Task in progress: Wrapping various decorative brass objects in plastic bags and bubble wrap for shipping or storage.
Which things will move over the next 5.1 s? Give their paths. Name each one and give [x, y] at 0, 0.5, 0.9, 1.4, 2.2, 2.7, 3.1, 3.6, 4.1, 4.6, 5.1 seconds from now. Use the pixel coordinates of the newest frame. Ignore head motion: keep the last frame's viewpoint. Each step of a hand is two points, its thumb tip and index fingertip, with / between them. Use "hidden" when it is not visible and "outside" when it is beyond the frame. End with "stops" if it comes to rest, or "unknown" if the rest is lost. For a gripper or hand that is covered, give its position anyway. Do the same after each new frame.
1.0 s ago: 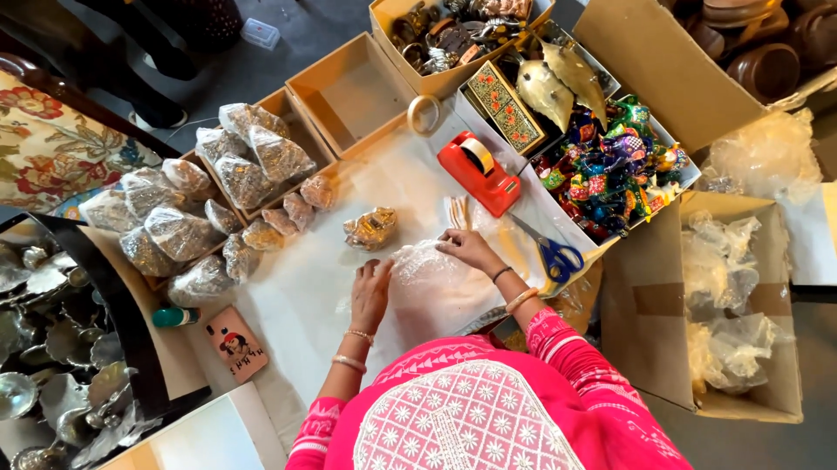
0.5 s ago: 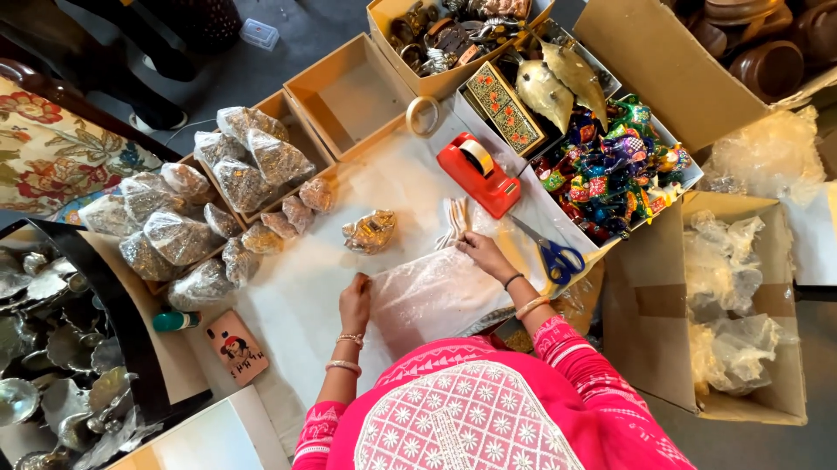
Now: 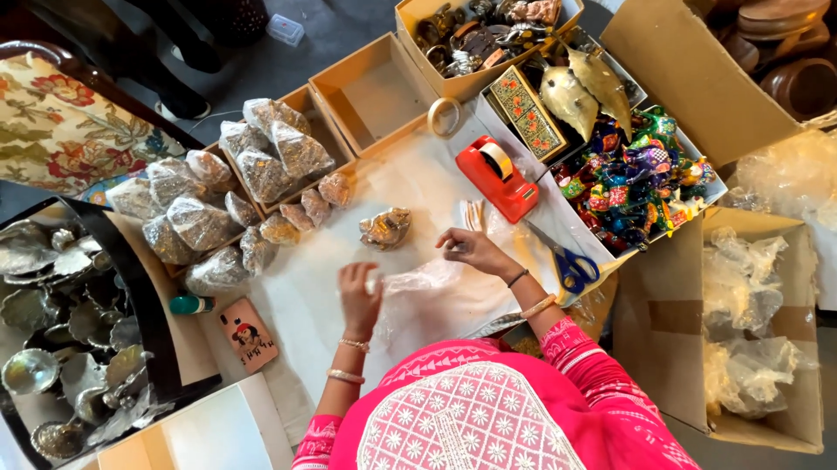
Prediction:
clear bubble wrap bag: [421, 292] [429, 286] [428, 278] [397, 274] [389, 282] [395, 278] [400, 276] [404, 274] [416, 269] [399, 292] [400, 293]
left hand: [383, 277]/[376, 266] [394, 260]/[391, 261] [389, 254]/[386, 257] [397, 259]/[395, 261] [404, 264]/[401, 265] [398, 259]/[396, 259] [384, 258]/[384, 258] [397, 273]/[388, 260] [352, 276]/[353, 276] [375, 273]/[369, 263] [379, 263]/[374, 268]
right hand: [444, 257]/[441, 248] [439, 262]/[441, 252] [448, 232]/[447, 226] [415, 259]/[422, 250] [409, 258]/[409, 247] [415, 255]/[418, 236] [415, 263]/[420, 248] [425, 252]/[426, 251] [475, 219]/[472, 217] [400, 265]/[408, 258] [396, 270]/[394, 252]

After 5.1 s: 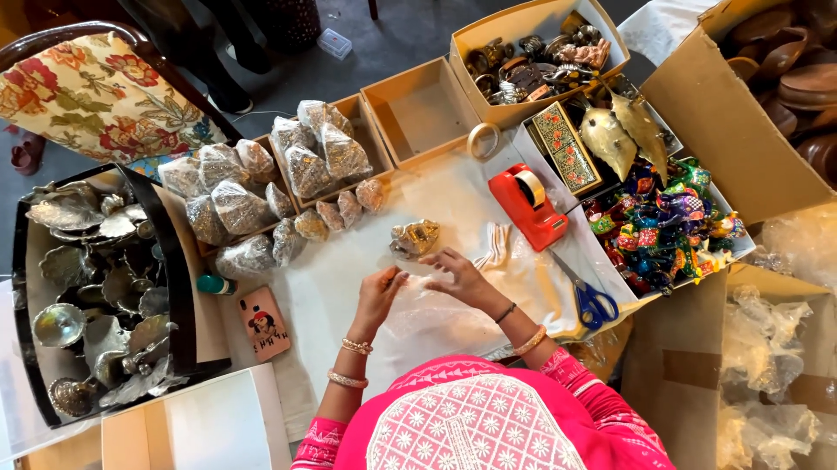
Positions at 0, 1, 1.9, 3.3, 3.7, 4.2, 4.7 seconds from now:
clear bubble wrap bag: [424, 307] [419, 304] [414, 308] [410, 341] [409, 333] [418, 336] [424, 335]
left hand: [407, 275]/[401, 280] [414, 278]/[411, 267] [388, 266]/[393, 262] [408, 312]/[410, 307] [402, 303]/[397, 283] [409, 296]/[411, 291] [405, 289]/[404, 285]
right hand: [424, 284]/[424, 266] [432, 284]/[437, 278] [427, 296]/[434, 294] [440, 266]/[438, 268] [420, 296]/[419, 296] [421, 299]/[419, 298] [419, 307]/[427, 304]

